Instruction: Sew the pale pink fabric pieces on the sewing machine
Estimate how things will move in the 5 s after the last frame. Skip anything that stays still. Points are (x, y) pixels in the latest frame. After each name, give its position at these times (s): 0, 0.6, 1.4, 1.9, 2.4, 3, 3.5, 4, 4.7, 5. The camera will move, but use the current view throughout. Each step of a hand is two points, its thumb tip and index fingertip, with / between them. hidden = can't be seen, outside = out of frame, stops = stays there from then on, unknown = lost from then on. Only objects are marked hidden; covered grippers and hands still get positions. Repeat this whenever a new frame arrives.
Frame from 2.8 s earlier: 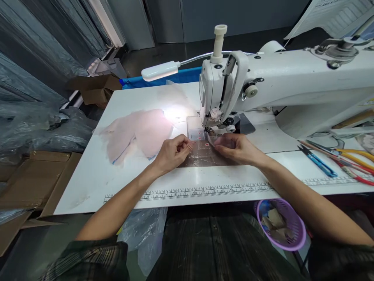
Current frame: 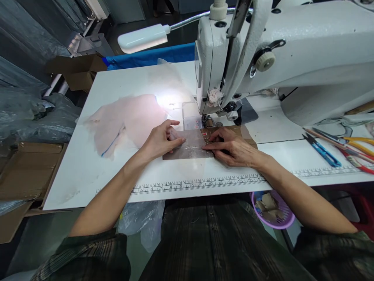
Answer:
sheer pale pink fabric piece: (192, 144) (199, 143) (195, 142) (195, 141) (197, 145) (196, 143) (195, 135) (194, 119) (194, 125) (197, 130)
left hand: (186, 141)/(180, 126) (201, 141)/(203, 136) (198, 135)/(201, 125) (198, 135)/(202, 125) (200, 135)/(201, 131) (198, 140)/(201, 134) (200, 134)/(200, 126) (197, 126)/(197, 120) (198, 144)/(201, 145) (198, 148)/(201, 148)
right hand: (215, 151)/(202, 151) (214, 149)/(201, 148) (212, 142)/(202, 137) (213, 142)/(202, 137) (212, 144)/(202, 137) (213, 143)/(202, 136) (213, 142)/(202, 133) (213, 139)/(204, 129) (220, 127)/(212, 130) (219, 133)/(208, 132)

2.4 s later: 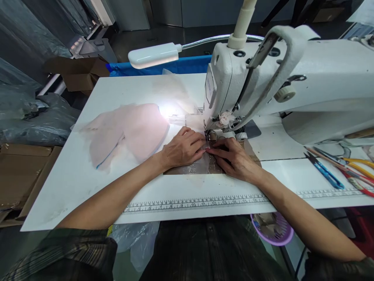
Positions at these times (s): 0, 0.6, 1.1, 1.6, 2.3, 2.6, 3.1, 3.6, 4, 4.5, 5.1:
sheer pale pink fabric piece: (200, 159) (200, 156) (201, 148) (201, 133) (202, 141) (205, 146) (202, 139) (197, 131) (196, 128) (197, 123) (194, 120)
left hand: (204, 150)/(205, 145) (201, 155)/(204, 148) (203, 148)/(203, 140) (201, 140)/(201, 133) (202, 159)/(205, 160) (202, 164)/(205, 164) (200, 165)/(204, 161) (201, 160)/(205, 151) (201, 158)/(206, 146) (201, 156)/(205, 142) (201, 153)/(204, 140)
right hand: (216, 159)/(205, 152) (217, 158)/(206, 150) (217, 158)/(206, 148) (217, 154)/(208, 143) (224, 142)/(216, 145) (223, 148)/(211, 146) (218, 153)/(207, 147) (218, 152)/(207, 142) (219, 151)/(206, 143) (222, 149)/(211, 142) (220, 144)/(218, 142)

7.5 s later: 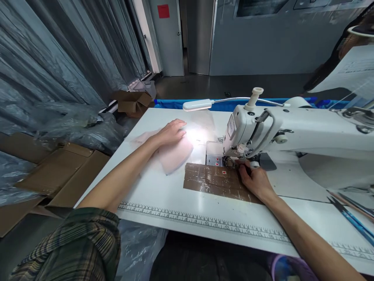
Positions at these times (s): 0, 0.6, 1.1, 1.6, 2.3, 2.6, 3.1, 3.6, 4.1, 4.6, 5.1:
sheer pale pink fabric piece: hidden hidden hidden (142, 149) (177, 165) (217, 206) (221, 184) (219, 179) (217, 192) (231, 181) (230, 181)
left hand: (184, 133)/(187, 126) (149, 137)/(149, 136) (153, 135)/(151, 130) (146, 139)/(146, 138) (186, 168)/(188, 166) (215, 213)/(223, 200) (215, 174)/(209, 175) (207, 158)/(201, 161) (212, 164)/(204, 168) (213, 167)/(206, 168) (219, 186)/(217, 181)
right hand: (242, 167)/(237, 165) (241, 168)/(236, 164) (240, 168)/(236, 163) (238, 172)/(234, 165) (236, 186)/(231, 183) (221, 219)/(209, 190) (233, 182)/(229, 181) (231, 170)/(235, 176) (238, 212)/(231, 205) (248, 177)/(247, 175) (239, 178)/(239, 177)

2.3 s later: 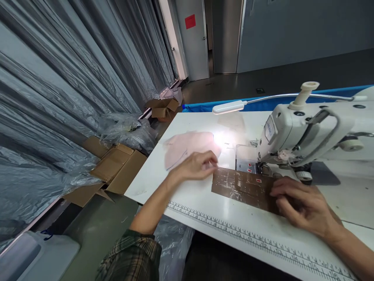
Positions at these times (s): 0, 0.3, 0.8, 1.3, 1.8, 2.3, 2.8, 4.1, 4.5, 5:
sheer pale pink fabric piece: (206, 167) (251, 216) (255, 192) (253, 187) (251, 200) (268, 190) (267, 190) (246, 186) stops
left hand: (214, 171)/(216, 169) (250, 223)/(259, 210) (247, 180)/(240, 180) (239, 162)/(231, 165) (244, 169)/(235, 172) (245, 172)/(237, 173) (252, 194)/(250, 188) (235, 174)/(227, 159) (235, 174)/(226, 158) (231, 175)/(226, 158)
right hand: (276, 197)/(269, 193) (256, 232)/(241, 197) (272, 192)/(266, 190) (268, 178)/(273, 186) (280, 228)/(269, 219) (293, 189)/(292, 186) (279, 188)/(279, 187) (273, 192)/(257, 184) (268, 189)/(255, 181) (270, 192)/(255, 182)

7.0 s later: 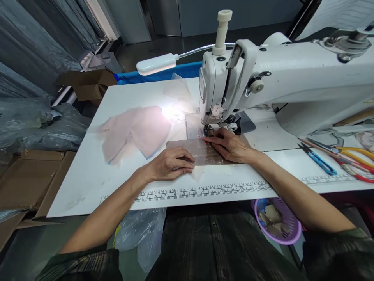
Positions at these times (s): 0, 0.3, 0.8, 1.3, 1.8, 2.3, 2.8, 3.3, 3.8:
left hand: (191, 171)/(195, 171) (188, 169)/(190, 172) (191, 171)/(195, 173) (192, 171)/(196, 172) (194, 172)/(198, 166) (203, 146)/(203, 137) (201, 148)/(204, 134) (201, 149)/(204, 134) (202, 149)/(204, 139)
right hand: (213, 145)/(203, 139) (213, 144)/(202, 138) (212, 146)/(203, 140) (218, 146)/(207, 141) (214, 155)/(204, 152) (216, 153)/(204, 151) stops

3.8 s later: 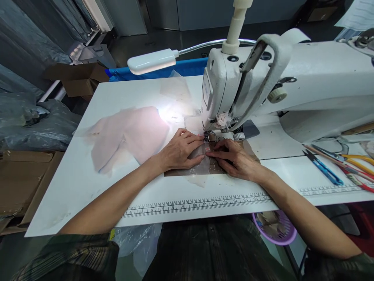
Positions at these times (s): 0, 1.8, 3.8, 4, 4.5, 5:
sheer pale pink fabric piece: (176, 93) (163, 102) (159, 106) (159, 106) (156, 108) (164, 106)
left hand: (203, 157)/(205, 146) (159, 90)/(160, 95) (144, 97)/(143, 91) (141, 96)/(143, 93) (135, 95)/(141, 95) (145, 92)/(145, 87)
right hand: (219, 161)/(206, 157) (207, 173)/(191, 167) unknown

